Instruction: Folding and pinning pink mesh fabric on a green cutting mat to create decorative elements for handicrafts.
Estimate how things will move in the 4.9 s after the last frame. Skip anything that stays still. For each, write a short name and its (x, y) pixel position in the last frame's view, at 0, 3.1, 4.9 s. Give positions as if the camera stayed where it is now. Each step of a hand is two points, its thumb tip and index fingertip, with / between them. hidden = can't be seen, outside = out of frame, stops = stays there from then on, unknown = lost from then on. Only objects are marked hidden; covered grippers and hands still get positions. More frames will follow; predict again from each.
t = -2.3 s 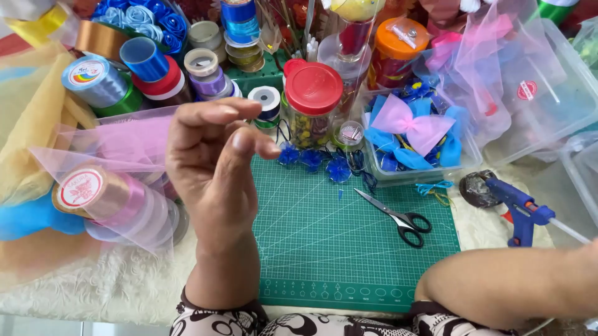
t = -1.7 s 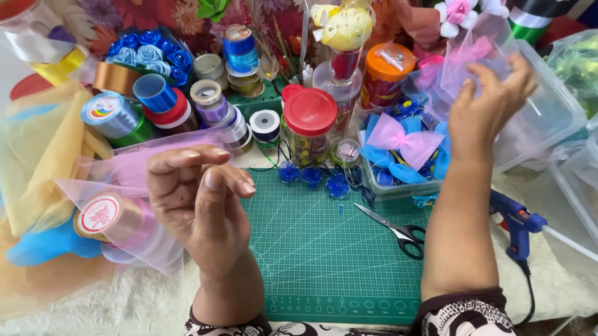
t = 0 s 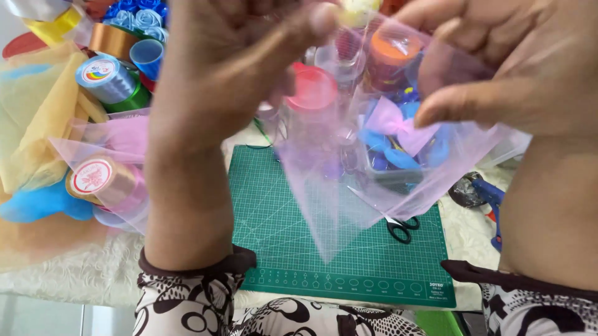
single sheer pink mesh piece: (374, 159) (319, 207) (319, 207)
stack of pink mesh fabric: (114, 145) (284, 126) (490, 54)
left hand: (321, 9)/(311, 19) (333, 309)/(368, 276) (378, 146)/(371, 144)
right hand: (408, 118)/(416, 89) (305, 120)/(296, 113) (581, 95)/(575, 78)

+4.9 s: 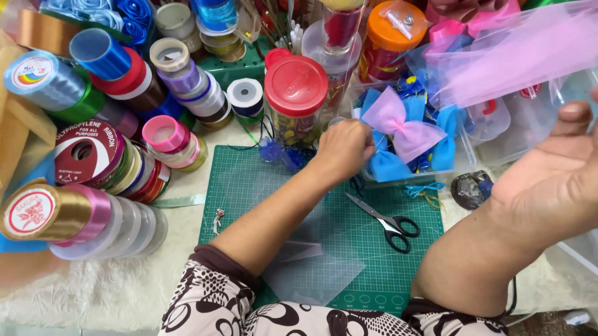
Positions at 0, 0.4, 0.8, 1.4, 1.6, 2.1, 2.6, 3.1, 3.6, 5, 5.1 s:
thin sewing needle: hidden hidden (332, 103) (337, 105) (339, 105) (344, 107) (344, 108) (345, 112) (351, 111) (345, 122) (346, 124)
left hand: (370, 149)/(362, 147) (362, 124)/(361, 121) (310, 93)/(308, 95) (332, 112)/(332, 116) (354, 120)/(371, 124) (324, 99)/(335, 98) (329, 100)/(337, 97) (340, 106)/(338, 106) (336, 135)/(338, 146) (336, 121)/(343, 120) (339, 123)/(344, 121)
right hand: outside (371, 132)/(371, 90) (371, 122)/(368, 120) (383, 93)/(387, 93) (371, 106)/(369, 105) (342, 119)/(364, 88) (352, 115)/(360, 106) (349, 113)/(352, 118) (355, 106)/(359, 112) (352, 121)/(355, 125) (353, 123)/(356, 124)

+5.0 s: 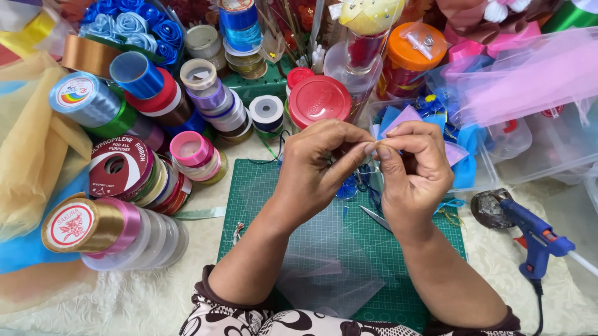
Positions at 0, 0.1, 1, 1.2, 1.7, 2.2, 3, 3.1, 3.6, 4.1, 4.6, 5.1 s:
thin sewing needle: (377, 142) (378, 143) (378, 144) (376, 142) (375, 135) (375, 129) (367, 134) (368, 136) (379, 144) (385, 149) (394, 150) (391, 148)
left hand: (370, 141)/(377, 140) (372, 143)/(377, 142) (371, 145)/(372, 149) (372, 140)/(374, 145) (379, 138)/(383, 137) (359, 129)/(367, 145) (365, 139)/(365, 142) (364, 139)/(369, 137) (373, 148)/(373, 145) (376, 155)/(380, 150) (384, 156)/(388, 151) (381, 151)/(386, 151)
right hand: (382, 140)/(384, 143) (384, 142)/(386, 143) (382, 140)/(385, 144) (380, 142)/(384, 144) (376, 137)/(379, 140) (384, 121)/(384, 128) (372, 136)/(372, 142) (375, 136)/(376, 142) (385, 142)/(387, 144) (391, 150)/(395, 147) (402, 151)/(405, 144) (401, 148)/(403, 144)

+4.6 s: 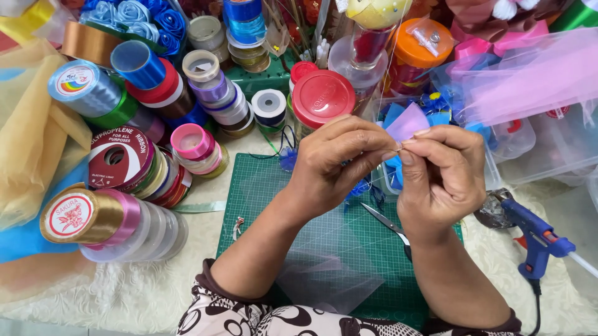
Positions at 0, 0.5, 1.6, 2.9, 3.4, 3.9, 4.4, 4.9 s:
single sheer pink mesh piece: (320, 257) (320, 257) (320, 257) (320, 257) (308, 250) (308, 243) (324, 226) (287, 262)
thin sewing needle: (399, 146) (396, 143) (381, 138) hidden hidden hidden hidden hidden
small pink-white thread scrap: (238, 227) (238, 227) (238, 227) (238, 227) (240, 226) (241, 226) outside hidden
left hand: (389, 152)/(393, 147) (386, 147)/(391, 146) (368, 135)/(381, 137) unknown
right hand: (407, 147)/(410, 140) (407, 144)/(408, 140) (390, 145)/(387, 140) (365, 169)/(363, 130) (330, 316)/(308, 295) (330, 245)/(328, 247) (343, 229)/(338, 225) (328, 262)/(315, 250)

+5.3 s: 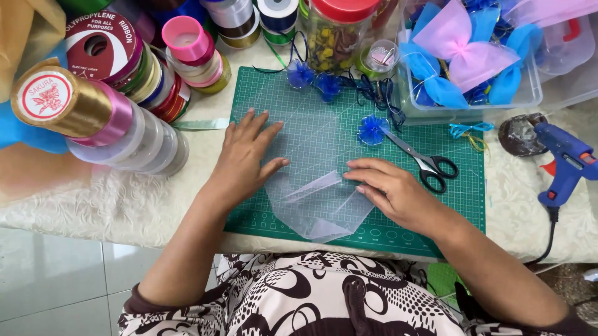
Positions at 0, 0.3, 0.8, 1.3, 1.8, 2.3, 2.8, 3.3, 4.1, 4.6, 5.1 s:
single sheer pink mesh piece: (313, 173) (314, 168) (318, 166) (310, 164) (308, 162) (309, 162) (309, 162) (307, 163) (347, 71) (406, 54) (422, 68)
black-handled scissors: (423, 162) (422, 161) (428, 159) (481, 136) stops
blue mesh flower: (373, 131) (373, 131) (373, 131) (373, 131) (374, 115) (367, 109) stops
left hand: (287, 160)/(281, 126) (291, 172)/(276, 126) (286, 146)/(263, 110) (273, 121)/(257, 90) (254, 116)/(244, 104) (275, 145)/(266, 126) (264, 141)/(250, 113) (264, 123)/(252, 108) (280, 89)/(318, 74) outside/(363, 31) (272, 13)/(368, 86)
right hand: (361, 185)/(345, 176) (434, 180)/(430, 154) (421, 201)/(416, 177) (377, 199)/(365, 179) (386, 153)/(368, 141) (361, 140)/(359, 138) (468, 248)/(450, 232) (388, 183)/(381, 163) (391, 4)/(394, 7) outside outside

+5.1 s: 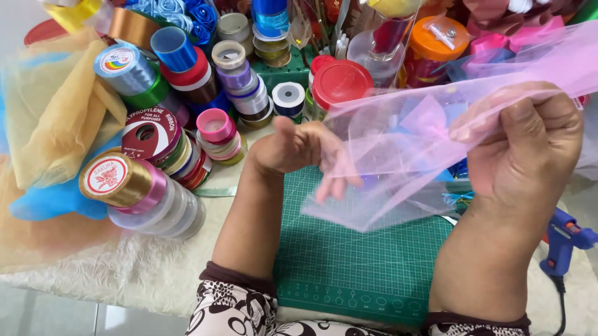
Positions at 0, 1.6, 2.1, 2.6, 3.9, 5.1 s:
single sheer pink mesh piece: (402, 154) (392, 142) (370, 155) (400, 179) (407, 168) (396, 162)
left hand: (283, 125)/(357, 170) (262, 59)/(309, 43) (167, 64)/(188, 30) (300, 90)/(313, 40) (353, 167)/(375, 164) (343, 127)/(347, 131)
right hand: (514, 100)/(497, 106) (489, 86)/(464, 93) unknown

